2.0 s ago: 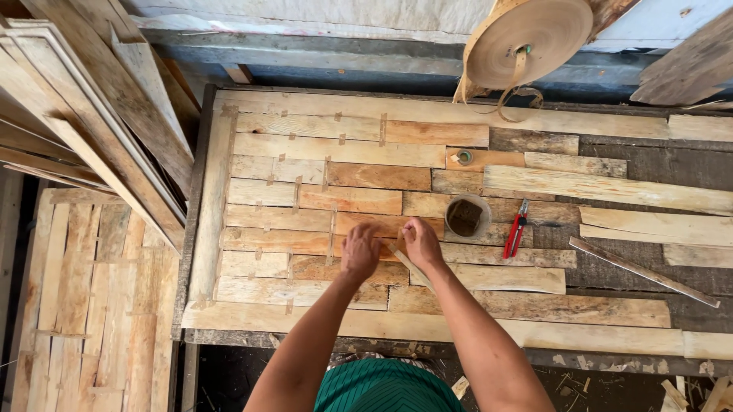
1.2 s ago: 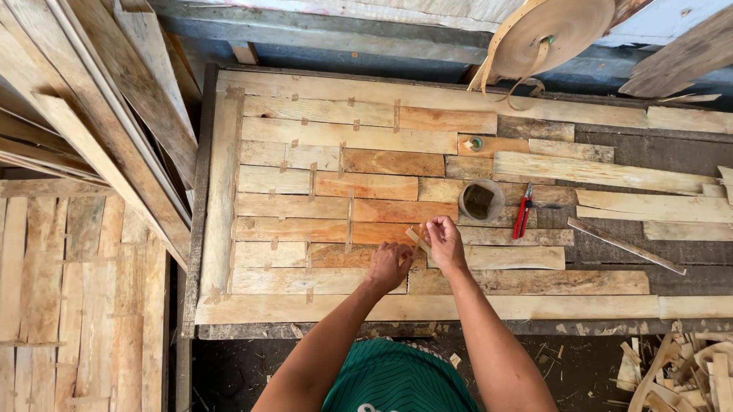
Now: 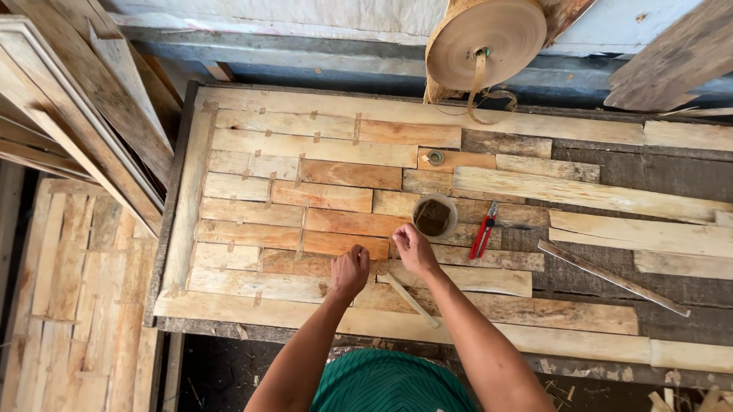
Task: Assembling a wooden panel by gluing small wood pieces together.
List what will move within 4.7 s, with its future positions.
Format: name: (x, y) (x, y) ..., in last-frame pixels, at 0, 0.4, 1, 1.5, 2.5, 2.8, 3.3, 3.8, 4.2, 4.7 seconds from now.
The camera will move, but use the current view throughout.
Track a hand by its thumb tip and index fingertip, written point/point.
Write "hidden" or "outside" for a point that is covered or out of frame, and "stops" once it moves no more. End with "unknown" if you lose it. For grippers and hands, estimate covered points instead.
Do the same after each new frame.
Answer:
strip of brown paper tape: (384, 254) (378, 246) (371, 242) (371, 238) (373, 238) (373, 239) (374, 240) (381, 226) (390, 227) (402, 235)
left hand: (365, 251)/(364, 255) (362, 225)/(359, 202) (358, 224)/(359, 200) (362, 213)/(364, 189) (356, 219)/(365, 190) (357, 220)/(364, 190) (353, 219)/(363, 191) (378, 221)/(374, 218) (388, 231)/(386, 230) (402, 244)/(399, 242)
right hand: (394, 236)/(396, 236) (385, 224)/(387, 221) (380, 218)/(382, 215) (381, 215)/(385, 213) (382, 210)/(385, 205) (382, 210)/(386, 204) (383, 209)/(386, 204) (386, 209)/(391, 208) (397, 213)/(402, 213) (409, 219)/(413, 219)

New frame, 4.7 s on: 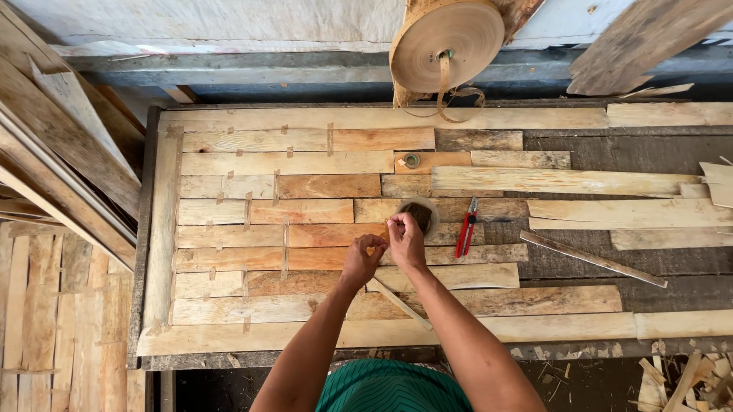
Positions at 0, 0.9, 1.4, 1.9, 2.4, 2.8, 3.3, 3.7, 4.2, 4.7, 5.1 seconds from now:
strip of brown paper tape: (384, 237) (388, 235) (395, 228) (389, 223) (382, 226) (373, 234) (362, 233) (360, 232) hidden hidden hidden
clear plastic cup with dark sponge: (419, 216) (414, 220) (437, 190) (453, 174) stops
red utility knife: (466, 229) (466, 229) (466, 229) (466, 229) (469, 221) (466, 231) (406, 232) (389, 233) stops
left hand: (384, 247)/(382, 245) (383, 236)/(382, 237) (389, 225)/(388, 228) (387, 226)/(385, 228) (384, 232)/(383, 235) (374, 238)/(372, 238) (360, 237)/(359, 234) stops
right hand: (388, 221)/(392, 220) (430, 224)/(430, 214) (453, 202)/(454, 193) (464, 187)/(469, 180) (459, 230)/(480, 221) (456, 241)/(472, 229) (407, 249)/(410, 226) (394, 250)/(395, 227) stops

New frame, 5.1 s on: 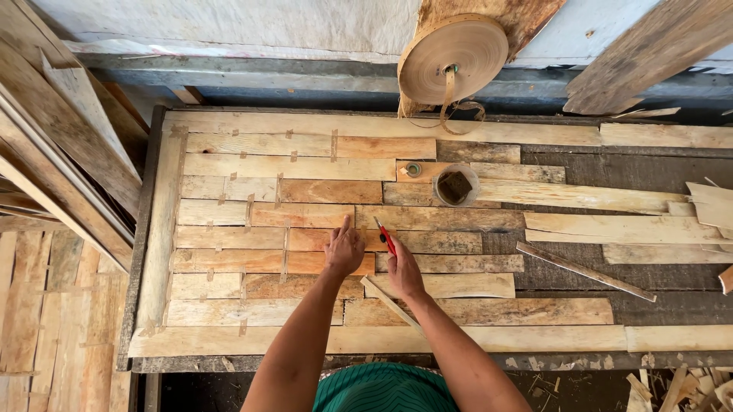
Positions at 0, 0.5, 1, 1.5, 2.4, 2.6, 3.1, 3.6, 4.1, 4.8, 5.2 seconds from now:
strip of brown paper tape: hidden (366, 230) (391, 252) (420, 255) (462, 193) (461, 184) (457, 179) (457, 180) (440, 200) (428, 218) (427, 220)
red utility knife: (387, 239) (431, 239) (436, 245) (435, 244) (439, 252) stops
left hand: (360, 243)/(356, 242) (365, 242)/(362, 241) (389, 248)/(387, 249) (416, 257)/(416, 254) (445, 208)/(439, 220) (442, 199)/(434, 211) (439, 196)/(431, 209) (441, 195)/(434, 211) (429, 213)/(423, 228) (417, 232)/(414, 246) (415, 235)/(411, 249)
right hand: (392, 255)/(391, 235) (433, 251)/(438, 250) (437, 260)/(447, 253) (423, 257)/(425, 256) (467, 190)/(468, 193) (465, 182)/(470, 183) (455, 181)/(476, 174) (439, 192)/(469, 188) (440, 192)/(470, 189) (468, 184)/(467, 190) (465, 184)/(470, 185)

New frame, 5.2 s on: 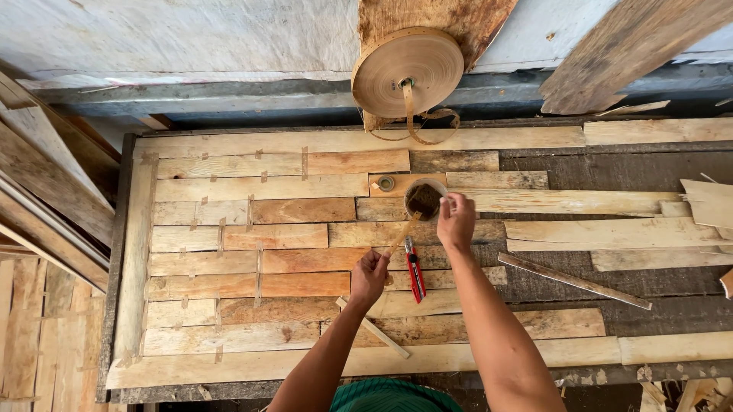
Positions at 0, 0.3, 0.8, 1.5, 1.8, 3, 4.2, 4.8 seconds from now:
strip of brown paper tape: (400, 238) (402, 237) (393, 241) (325, 263) (322, 262) (328, 244) (318, 297) (328, 248)
left hand: (387, 253)/(384, 268) (386, 257)/(382, 271) (379, 263)/(379, 274) (313, 283)/(307, 277) (308, 253)/(314, 233) (305, 242)/(318, 213) (311, 233)/(318, 214) (312, 235)/(318, 215)
right hand: (441, 199)/(446, 198) (419, 215)/(421, 216) (412, 215)/(417, 216) (336, 242)/(341, 240) (335, 239)/(340, 235) (340, 222)/(345, 219) (320, 297)/(319, 296) (332, 226)/(334, 225)

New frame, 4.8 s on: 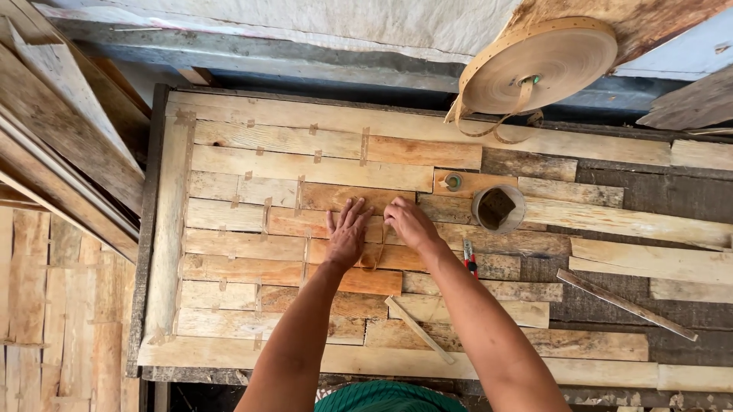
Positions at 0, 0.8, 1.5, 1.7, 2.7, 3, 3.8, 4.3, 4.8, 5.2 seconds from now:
strip of brown paper tape: (380, 245) (380, 242) (381, 243) (381, 244) (381, 242) (380, 242) (381, 247) (381, 260) stops
left hand: (363, 228)/(372, 207) (362, 228)/(372, 207) (362, 229)/(372, 208) (362, 229)/(372, 207) (361, 229)/(374, 206) (347, 236)/(384, 209) (353, 241)/(384, 212) (351, 238)/(384, 212) stops
right hand: (387, 222)/(390, 221) (385, 211)/(389, 211) (384, 211)/(388, 210) (384, 211)/(388, 211) (385, 208)/(392, 204) (391, 206)/(395, 209) (371, 259)/(384, 258) (376, 278)/(381, 256) (382, 281)/(385, 262) (381, 276)/(386, 266)

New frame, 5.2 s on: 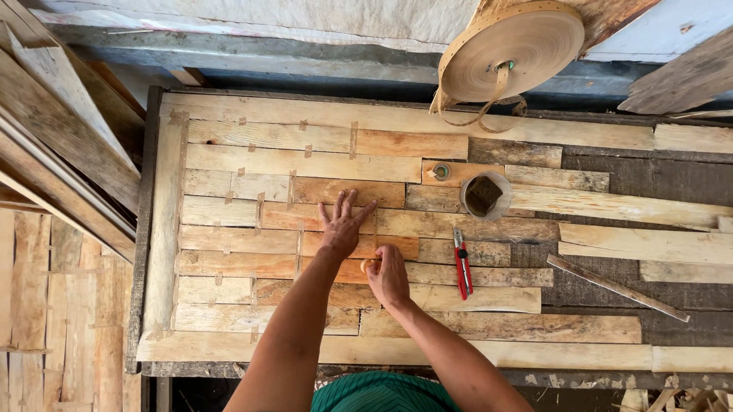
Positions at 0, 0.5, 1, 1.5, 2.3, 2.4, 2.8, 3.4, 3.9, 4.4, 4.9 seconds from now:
left hand: (341, 228)/(375, 201) (338, 227)/(376, 201) (342, 227)/(375, 201) (367, 221)/(374, 203) (367, 219)/(375, 204) (375, 226)/(374, 203) (377, 239)/(376, 204) (374, 235)/(375, 203) (374, 241)/(375, 203) stops
right hand: (375, 264)/(379, 254) (377, 268)/(378, 260) (369, 267)/(368, 264) (370, 272)/(374, 272) (367, 272)/(374, 272) (368, 273)/(374, 272) (371, 270)/(376, 269) (372, 271)/(377, 270) (371, 271)/(378, 270) (368, 272)/(382, 273) (382, 202)/(390, 199)

